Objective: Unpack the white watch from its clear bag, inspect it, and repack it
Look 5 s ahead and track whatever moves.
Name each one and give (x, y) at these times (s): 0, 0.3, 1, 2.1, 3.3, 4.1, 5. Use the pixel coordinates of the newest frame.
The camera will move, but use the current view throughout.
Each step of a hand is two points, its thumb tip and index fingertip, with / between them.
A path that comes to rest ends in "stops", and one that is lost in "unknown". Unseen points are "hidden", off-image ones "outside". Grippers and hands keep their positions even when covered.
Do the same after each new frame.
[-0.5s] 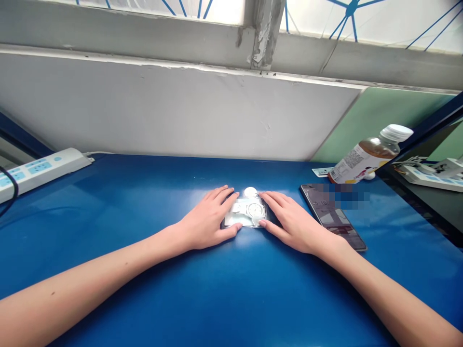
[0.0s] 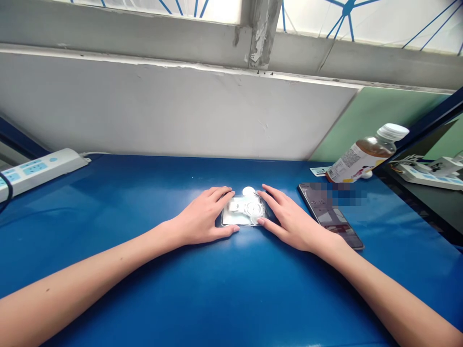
right hand: (258, 221)/(258, 193) (257, 221)/(258, 193) (257, 222)/(257, 193) (257, 222)/(255, 193) (263, 219)/(255, 204) (258, 224)/(257, 194) (260, 217)/(251, 203)

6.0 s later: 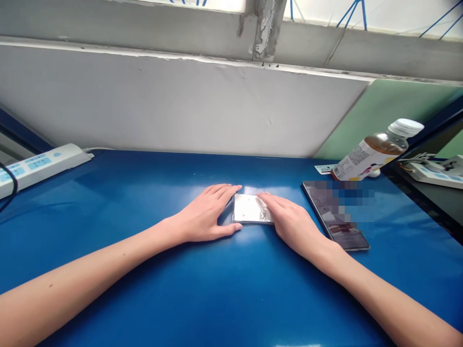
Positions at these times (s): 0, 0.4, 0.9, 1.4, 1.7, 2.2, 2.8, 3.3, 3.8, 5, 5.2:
clear plastic bag with white label: (252, 209) (244, 209) (244, 213) (246, 214) (246, 214) (245, 209) stops
right hand: (275, 209)/(256, 199) (259, 214)/(251, 204) (264, 214)/(250, 204) (268, 215)/(252, 205) (271, 215)/(255, 207) (268, 208)/(262, 207) (263, 214)/(255, 200) (261, 218)/(255, 207) (275, 202)/(276, 187) (262, 219)/(255, 209) (260, 220)/(255, 210)

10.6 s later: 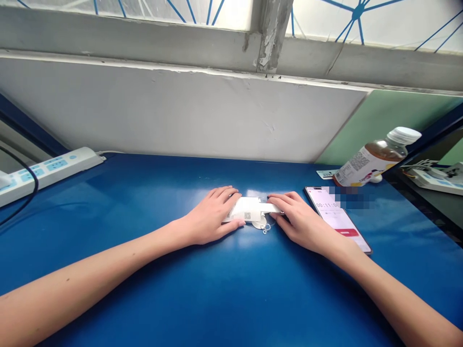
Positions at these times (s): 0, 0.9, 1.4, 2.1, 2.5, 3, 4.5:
white wristwatch: (266, 207) (267, 196) (253, 187) (247, 165) (250, 167) (250, 164) (249, 162)
clear plastic bag with white label: (246, 210) (245, 209) (229, 197) stops
left hand: (243, 223)/(244, 199) (241, 208)/(237, 171) (249, 201)/(262, 201) (257, 194)/(272, 214) (257, 196)/(271, 216) (260, 196)/(264, 212) (262, 208)/(264, 190)
right hand: (274, 214)/(264, 208) (281, 205)/(271, 183) (259, 184)/(262, 176) (246, 158)/(225, 166) (243, 162)/(225, 166) (255, 152)/(231, 160) (250, 152)/(246, 157)

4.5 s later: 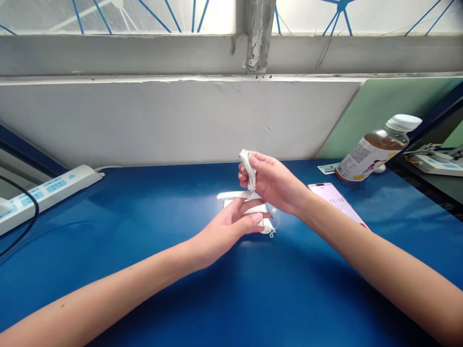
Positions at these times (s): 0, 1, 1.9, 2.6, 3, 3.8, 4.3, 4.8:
white wristwatch: (247, 166) (239, 183) (249, 182) (247, 178) (245, 196) (264, 204) (273, 205) (268, 210)
clear plastic bag with white label: (250, 206) (250, 206) (250, 206) (250, 206) (250, 206) (251, 216) stops
left hand: (266, 212)/(266, 193) (260, 203)/(267, 216) (260, 202)/(270, 217) (255, 196)/(265, 209) (244, 205)/(251, 201) (251, 227)/(253, 206) (247, 225)/(254, 205) (246, 226)/(254, 207)
right hand: (247, 156)/(244, 162) (234, 173)/(233, 178) (247, 157)/(226, 170) (243, 165)/(231, 173) (262, 192)/(253, 186) (279, 212)/(271, 203) (289, 207)/(282, 202) (276, 219)/(265, 208)

